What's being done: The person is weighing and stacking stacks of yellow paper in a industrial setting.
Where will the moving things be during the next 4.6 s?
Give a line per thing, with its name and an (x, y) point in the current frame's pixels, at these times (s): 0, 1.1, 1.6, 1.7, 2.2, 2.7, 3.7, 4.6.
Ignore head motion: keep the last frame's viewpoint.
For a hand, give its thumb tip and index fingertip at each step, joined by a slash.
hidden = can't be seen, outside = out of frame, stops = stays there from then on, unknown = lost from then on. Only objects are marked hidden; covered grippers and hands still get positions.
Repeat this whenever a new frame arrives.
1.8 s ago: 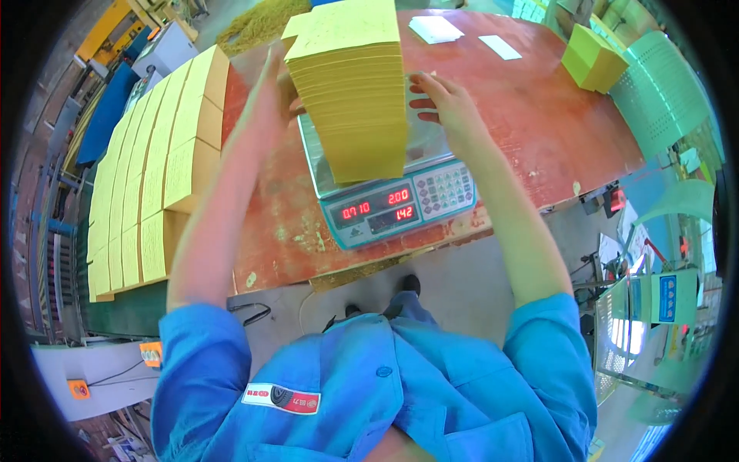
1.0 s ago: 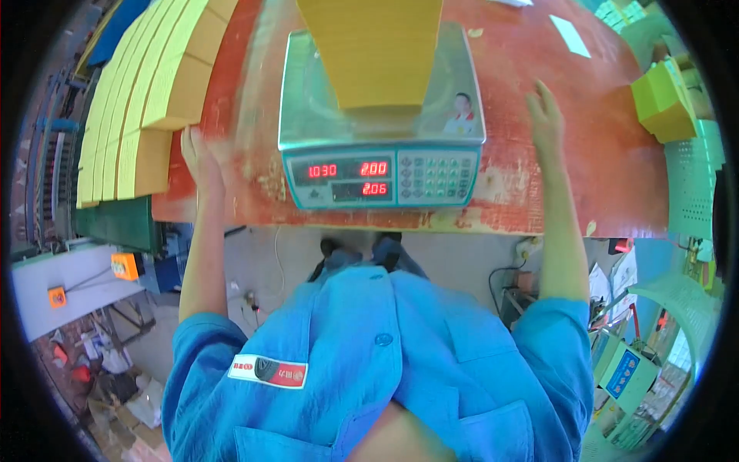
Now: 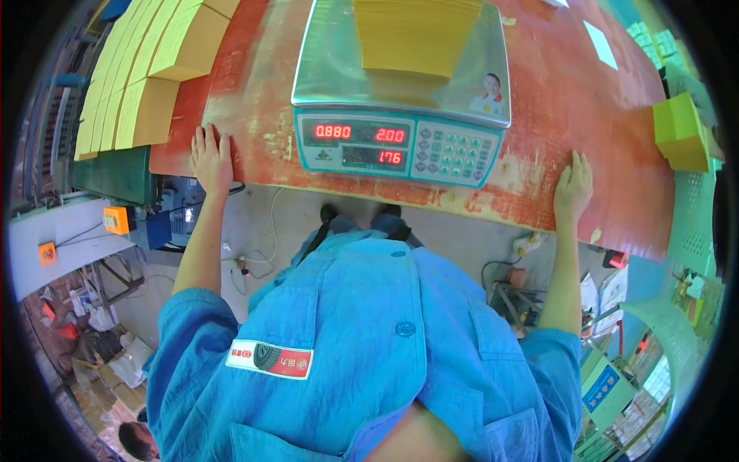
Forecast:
thin bunch of yellow sheets: hidden (180, 34) (175, 40) (174, 34) (185, 28) (188, 69) hidden outside
left hand: (224, 137)/(206, 125) (167, 71)/(163, 62) (162, 70)/(164, 65) (163, 66)/(165, 61) (166, 62)/(170, 60) (177, 112)/(178, 103) unknown
right hand: (569, 168)/(576, 152) (542, 190)/(551, 173) (531, 178)/(539, 164) (533, 181)/(542, 164) (536, 187)/(544, 171) (235, 106)/(237, 99) unknown

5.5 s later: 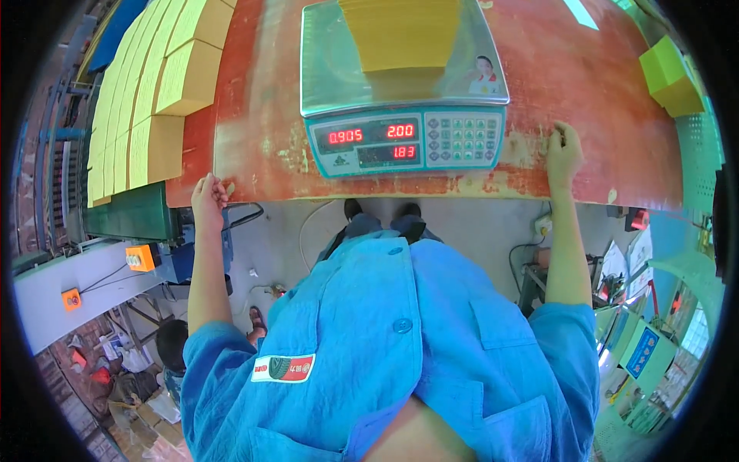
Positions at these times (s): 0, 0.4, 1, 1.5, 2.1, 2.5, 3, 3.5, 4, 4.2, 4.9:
tall yellow paper stack: (402, 32) (402, 32) outside outside (503, 27) (600, 76) (654, 65) stops
yellow paper block: (188, 79) (188, 79) (188, 79) (188, 79) (188, 79) (188, 79) (188, 79) (188, 79) (188, 79) (193, 77) (245, 128)
left hand: (209, 173)/(216, 181) (206, 175)/(213, 183) outside outside outside (611, 46)/(606, 58) (660, 43)/(644, 43) (670, 105)/(666, 86) (212, 71)/(193, 83) (180, 74)/(157, 81) (251, 141)/(224, 104)
right hand: (559, 133)/(558, 123) (559, 135)/(557, 124) outside (452, 117)/(449, 98) (562, 133)/(537, 117) (622, 117)/(607, 121) (650, 151)/(651, 147) (651, 157)/(651, 151) (588, 89)/(583, 75) (395, 191)/(377, 181) (320, 232)/(316, 226)

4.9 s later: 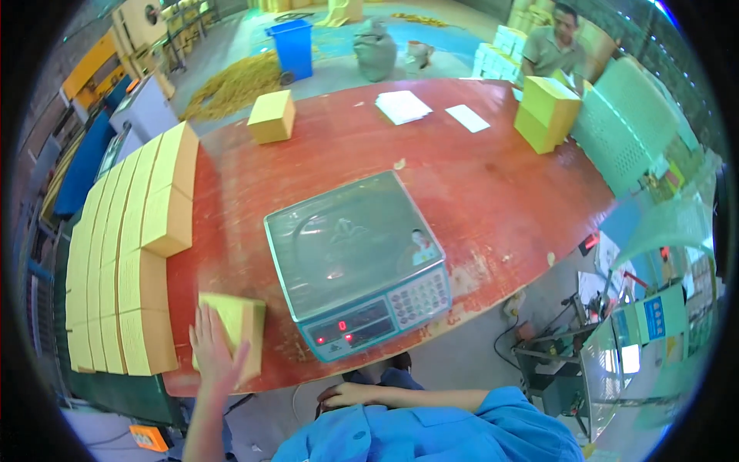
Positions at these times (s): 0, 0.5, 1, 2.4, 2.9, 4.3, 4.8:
yellow paper block: (231, 333) (270, 390) (373, 292) (463, 208) stops
yellow paper block: (166, 222) (166, 222) (166, 222) (161, 229) (203, 321) (336, 222) (336, 222)
left hand: (240, 343)/(206, 312) (244, 408)/(240, 394) (331, 339)/(311, 311) (175, 217)/(154, 205) (234, 337)/(201, 304) (197, 300)/(223, 314) (174, 172)/(154, 168)
right hand: (322, 404)/(315, 401) (299, 396)/(288, 398) (426, 305)/(399, 276) (273, 386)/(260, 382) (294, 413)/(286, 411) (276, 364)/(245, 342) (267, 382)/(249, 368)

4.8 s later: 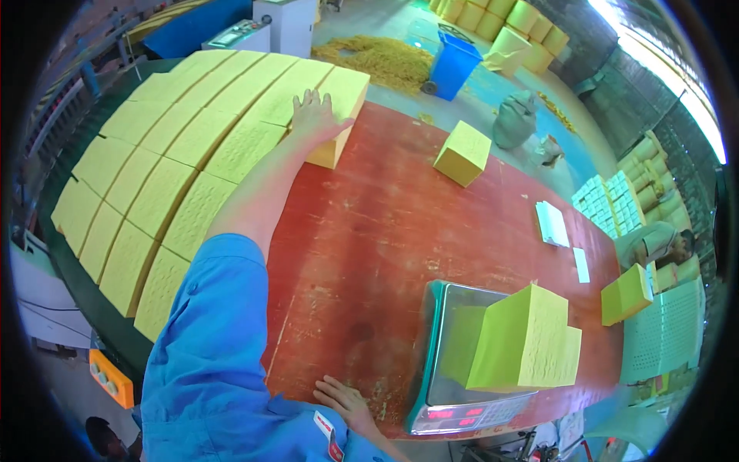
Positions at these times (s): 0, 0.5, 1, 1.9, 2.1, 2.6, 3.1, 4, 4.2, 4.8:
yellow paper block: (329, 127) (348, 198) (325, 411) (351, 448) (524, 404) (573, 316) (569, 317) (565, 327) stops
left hand: (350, 124)/(325, 97) (356, 223)/(354, 176) (289, 436)/(273, 407) outside/(328, 454) (464, 443)/(485, 392) (600, 297)/(564, 284) (594, 299)/(553, 276) (307, 362)/(298, 333) (304, 362)/(295, 333) (298, 363)/(290, 337)
right hand: (326, 411)/(315, 391) (329, 404)/(323, 390) (349, 394)/(347, 363) (441, 449)/(432, 416) (556, 405)/(527, 390) (580, 305)/(564, 306) (574, 304)/(555, 306) (539, 391)/(538, 387) (536, 393)/(537, 390) (533, 394)/(536, 391)

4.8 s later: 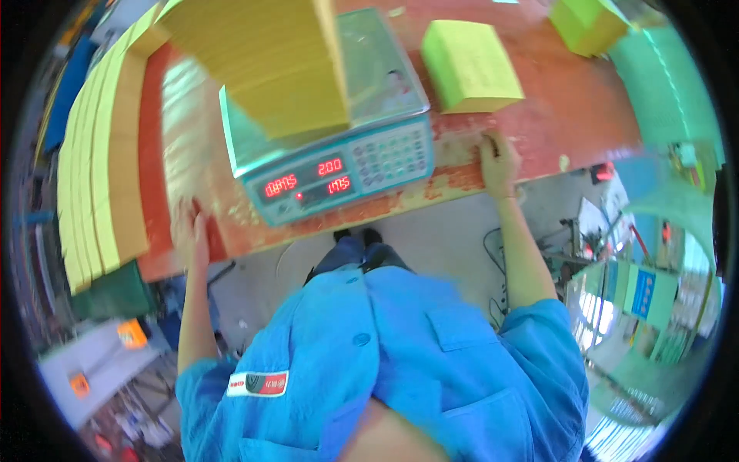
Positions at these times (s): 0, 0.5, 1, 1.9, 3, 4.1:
thin bunch of yellow sheets: hidden hidden (488, 57) (496, 82) outside hidden
left hand: (196, 217)/(182, 201) (444, 149)/(453, 136) (478, 98)/(483, 87) (459, 118)/(453, 117) outside (144, 148)/(169, 135)
right hand: (486, 142)/(487, 137) (480, 143)/(482, 140) (472, 154)/(474, 151) (536, 117)/(521, 97) outside outside

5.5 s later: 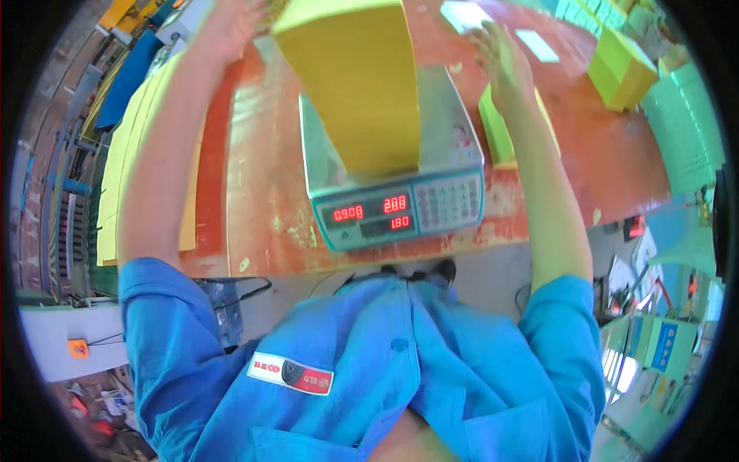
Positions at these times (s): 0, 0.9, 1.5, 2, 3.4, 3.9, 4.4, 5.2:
yellow paper block: (375, 141) (371, 161) (484, 148) (606, 150) (621, 150) (614, 145) (602, 136) (619, 147)
yellow paper block: (350, 55) (295, 87) (339, 115) (550, 154) (574, 149) (563, 147) (576, 80) (610, 95)
left hand: outside (290, 23)/(305, 46) (325, 123)/(336, 88) (570, 134)/(558, 99) (598, 141)/(583, 118) (587, 149)/(572, 113) (617, 67)/(604, 74) (649, 98)/(635, 109)
right hand: (499, 27)/(481, 24) (424, 184)/(409, 178) (540, 181)/(522, 165) (626, 182)/(627, 161) (628, 175)/(629, 157) (629, 169)/(626, 152) (621, 130)/(603, 125) (614, 173)/(616, 163)

